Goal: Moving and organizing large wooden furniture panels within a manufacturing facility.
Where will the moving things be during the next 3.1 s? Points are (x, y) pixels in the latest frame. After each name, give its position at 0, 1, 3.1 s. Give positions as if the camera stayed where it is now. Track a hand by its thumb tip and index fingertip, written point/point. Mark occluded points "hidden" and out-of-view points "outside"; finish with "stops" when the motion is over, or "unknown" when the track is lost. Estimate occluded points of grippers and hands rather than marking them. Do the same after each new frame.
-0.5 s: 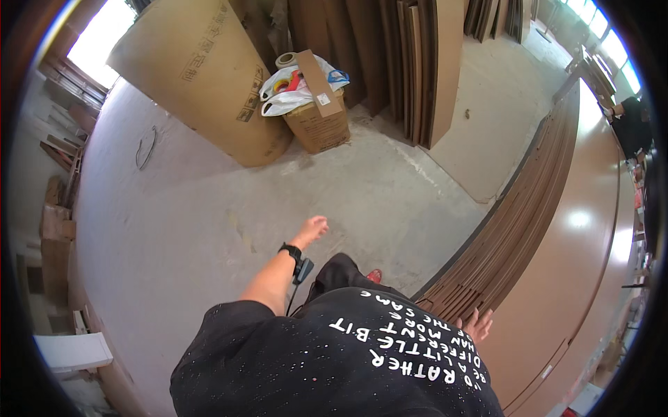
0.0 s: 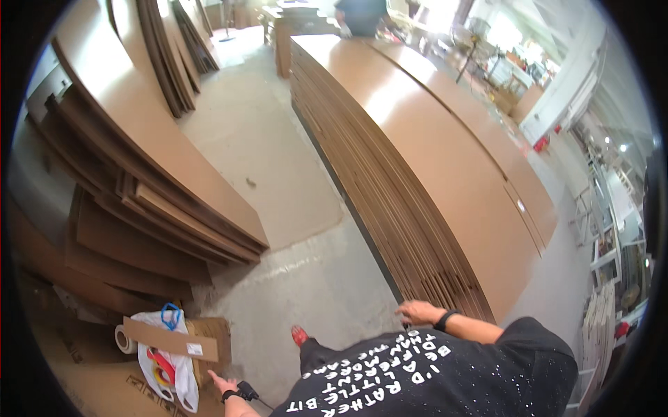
left hand: (209, 368)/(217, 375) (241, 357)/(235, 356) (206, 94)/(205, 97)
right hand: (404, 322)/(398, 314) (387, 288)/(386, 285) (279, 72)/(279, 75)

